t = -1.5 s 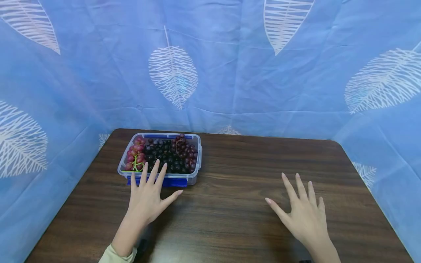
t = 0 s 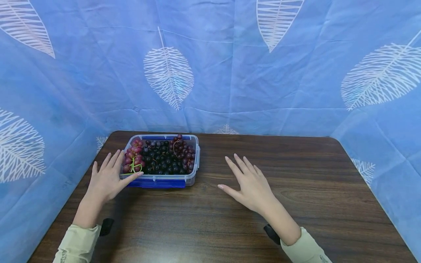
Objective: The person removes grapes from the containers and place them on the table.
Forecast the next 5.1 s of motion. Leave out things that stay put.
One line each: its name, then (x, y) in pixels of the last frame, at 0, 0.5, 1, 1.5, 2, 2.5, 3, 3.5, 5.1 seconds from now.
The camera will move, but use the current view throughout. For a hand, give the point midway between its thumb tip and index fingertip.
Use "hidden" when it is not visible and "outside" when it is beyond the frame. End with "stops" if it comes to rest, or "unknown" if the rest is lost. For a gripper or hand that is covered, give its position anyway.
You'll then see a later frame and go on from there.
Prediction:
dark maroon grape bunch: (184, 153) (184, 153) (184, 153) (184, 153) (185, 147) (182, 144) (181, 144) (180, 143) (178, 136)
right hand: (228, 171) (206, 160) (187, 153) (182, 150) (180, 147) (178, 148) (177, 148) (175, 147) (179, 133)

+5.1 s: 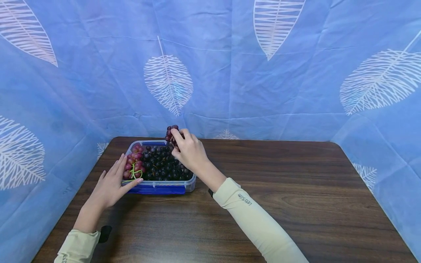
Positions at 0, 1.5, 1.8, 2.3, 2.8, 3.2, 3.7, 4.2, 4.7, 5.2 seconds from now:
dark maroon grape bunch: (176, 142) (199, 118) (212, 121) (225, 135) (230, 155) (228, 164) (230, 162) (227, 160) stops
right hand: (179, 138) (204, 114) (216, 116) (230, 130) (236, 150) (236, 152) (233, 147) (227, 146) (227, 147) (212, 148)

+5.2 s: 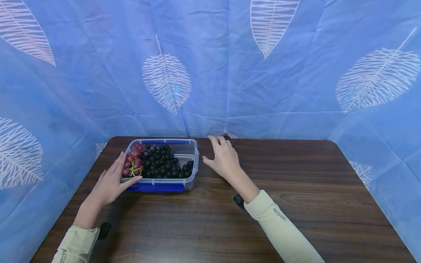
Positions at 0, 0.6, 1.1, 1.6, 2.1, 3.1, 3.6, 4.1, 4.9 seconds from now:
red grape bunch with green stem: (134, 161) (134, 161) (134, 161) (134, 161) (131, 160) (132, 159) (134, 158) (142, 157) (151, 157)
right hand: (210, 147) (179, 151) (157, 156) (143, 161) (137, 162) (139, 164) (142, 157) (152, 155) (161, 159)

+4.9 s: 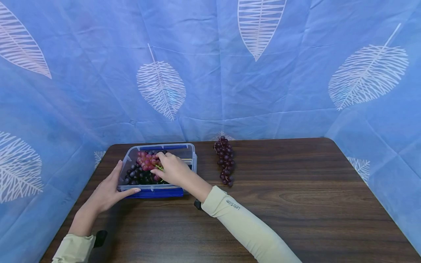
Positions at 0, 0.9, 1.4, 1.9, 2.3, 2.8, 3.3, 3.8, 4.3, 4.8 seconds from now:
red grape bunch with green stem: (149, 162) (164, 166) (180, 170) (193, 168) (206, 166) (234, 161) (250, 155) (264, 150) (270, 146) (270, 139)
right hand: (158, 164) (174, 168) (190, 168) (205, 167) (217, 163) (239, 158) (256, 152) (271, 147) (277, 142) (278, 135)

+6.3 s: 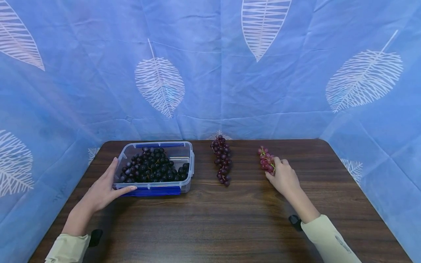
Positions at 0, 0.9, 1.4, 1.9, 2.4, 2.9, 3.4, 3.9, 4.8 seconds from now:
right hand: (275, 167) (273, 174) (251, 172) (233, 169) (212, 163) (188, 161) (173, 169) (170, 175) (164, 177)

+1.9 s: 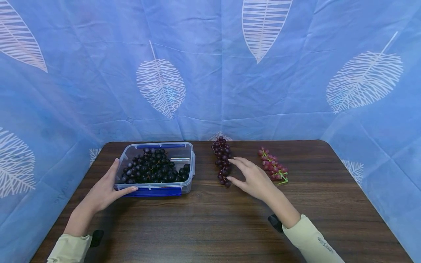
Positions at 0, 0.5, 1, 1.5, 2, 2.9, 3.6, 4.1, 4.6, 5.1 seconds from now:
black grape bunch: (160, 169) (160, 169) (160, 169) (160, 169) (160, 169) (156, 169) (156, 169) (155, 169) (154, 168) (152, 164)
right hand: (233, 169) (213, 164) (189, 162) (174, 169) (171, 175) (165, 178) (163, 173) (162, 168) (159, 164) (155, 155)

